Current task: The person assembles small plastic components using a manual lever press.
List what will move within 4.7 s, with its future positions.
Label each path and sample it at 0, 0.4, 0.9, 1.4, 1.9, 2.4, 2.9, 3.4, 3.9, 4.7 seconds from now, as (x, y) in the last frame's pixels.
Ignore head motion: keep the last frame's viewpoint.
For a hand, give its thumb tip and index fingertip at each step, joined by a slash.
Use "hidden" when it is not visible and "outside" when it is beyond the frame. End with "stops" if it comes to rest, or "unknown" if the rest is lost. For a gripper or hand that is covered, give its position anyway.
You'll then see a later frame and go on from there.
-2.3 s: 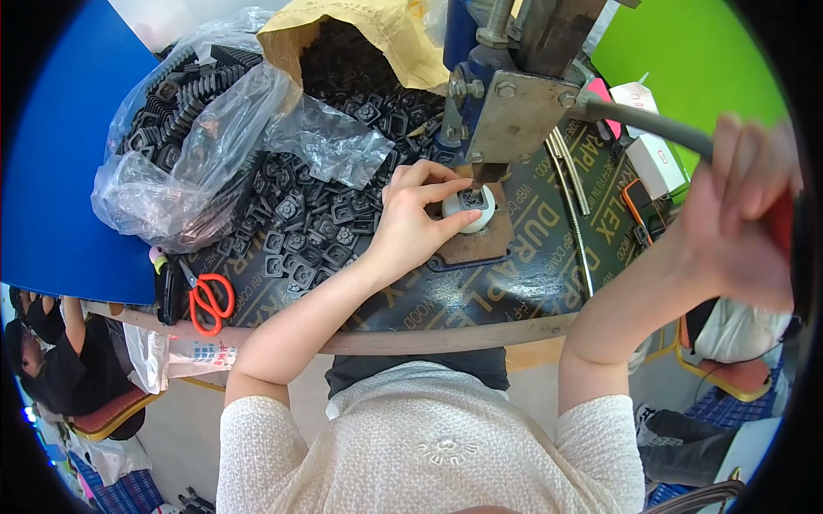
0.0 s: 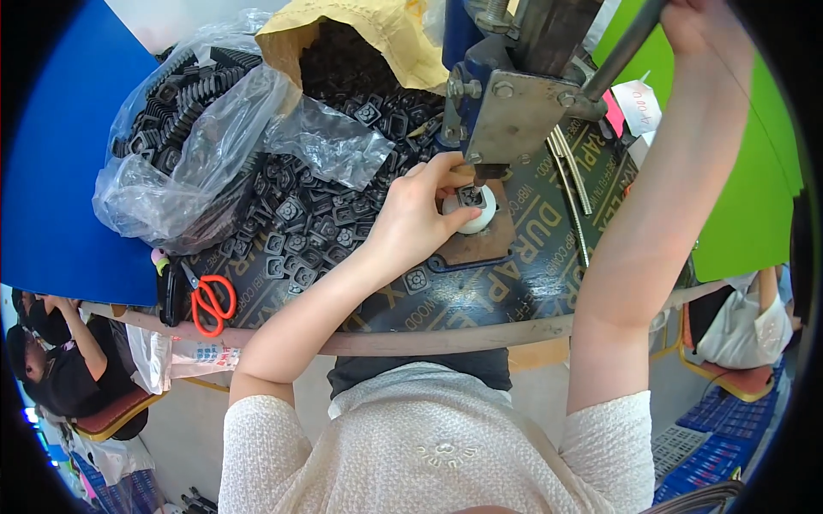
metal press lever with red grip: (637, 36) (656, 178) (627, 203) (631, 37) (580, 72) stops
long thin metal strip: (575, 225) (575, 225) (575, 225) (575, 225) (575, 225) (588, 250) (585, 229) (575, 235) stops
left hand: (476, 212)/(460, 164) (477, 214)/(462, 163) (476, 215)/(466, 185) (383, 168)/(372, 138) (158, 118)/(153, 100) (551, 311)/(578, 292) (581, 305)/(581, 299) (521, 316)/(523, 308) (416, 307)/(402, 269) (433, 238)/(438, 197)

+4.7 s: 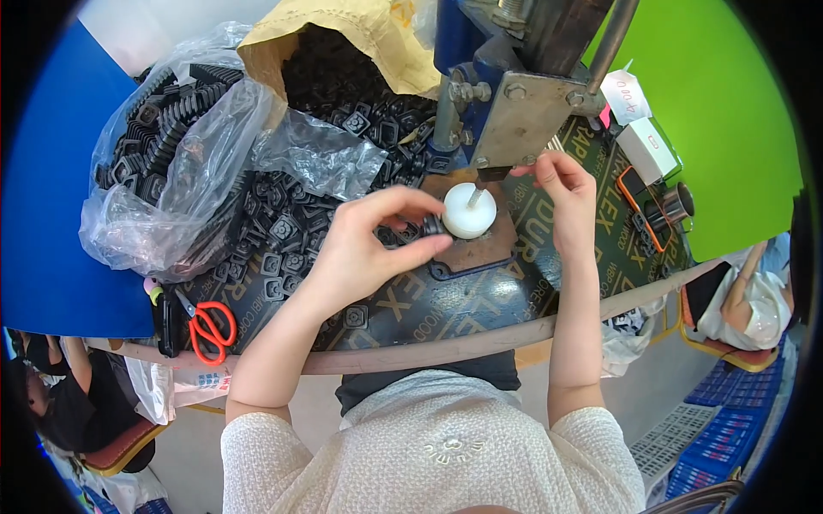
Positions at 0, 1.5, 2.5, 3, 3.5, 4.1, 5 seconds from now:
black square plastic piece: (433, 226) (469, 203) (472, 201) (472, 203) (472, 204) (467, 204) hidden
left hand: (435, 246)/(437, 204) (472, 227)/(462, 186) (480, 232)/(465, 177) (478, 222)/(467, 192) (478, 221)/(463, 194) (477, 222)/(464, 191) (345, 236)/(340, 223)
right hand: (522, 165)/(513, 159) (472, 208)/(480, 189) unknown

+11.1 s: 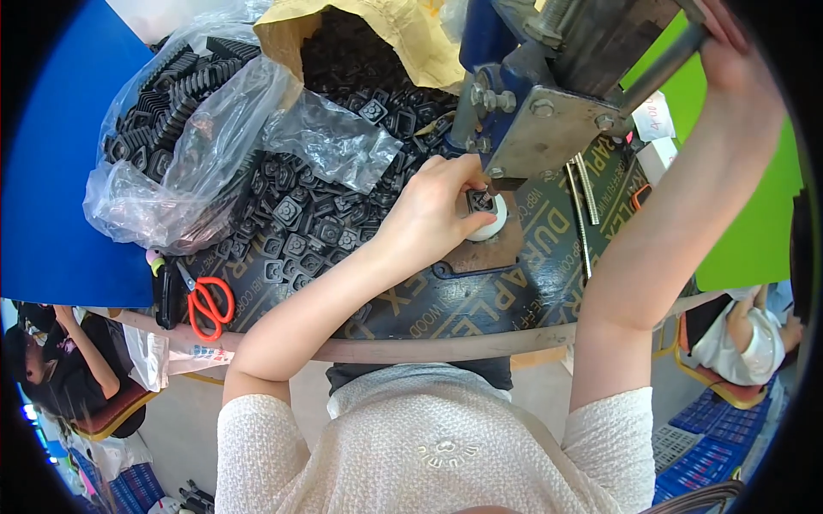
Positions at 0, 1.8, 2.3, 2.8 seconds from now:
black square plastic piece: hidden hidden (459, 198) (479, 203)
left hand: (483, 221)/(480, 180) (298, 213)/(284, 203) (458, 220)/(464, 168) (471, 225)/(475, 175)

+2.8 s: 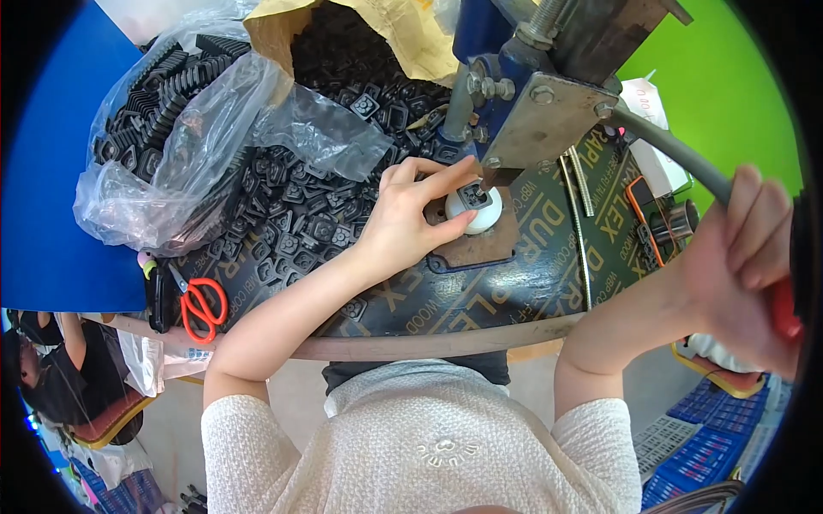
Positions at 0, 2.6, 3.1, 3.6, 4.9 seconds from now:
metal press lever with red grip: (694, 164) (667, 196) (618, 223) (650, 56) (598, 61)
left hand: (465, 218)/(468, 168) (480, 213)/(473, 159) (479, 217)/(471, 178) (444, 206)/(441, 166) (127, 111)/(137, 87)

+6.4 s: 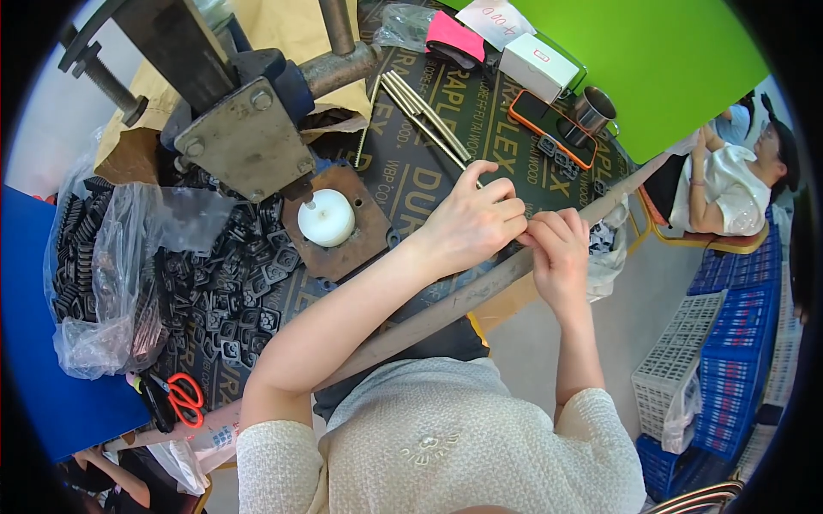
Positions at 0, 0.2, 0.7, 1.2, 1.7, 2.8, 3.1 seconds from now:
long thin metal strip: (457, 161) (456, 164) (457, 156) (456, 169) (454, 180) hidden hidden
black square plastic piece: hidden hidden hidden hidden hidden (261, 250) (311, 232)
left hand: (509, 229)/(511, 225) (511, 233)/(510, 229) (512, 222)/(518, 219) (500, 246)/(504, 240) (289, 286)/(276, 274) (271, 255)/(266, 242) (320, 251)/(313, 229)
right hand: (521, 235)/(529, 231) (524, 239)/(533, 229) (526, 229)/(533, 224) (565, 210)/(564, 198) (340, 211)/(352, 196) (382, 131)/(374, 128) (375, 133)/(366, 128)

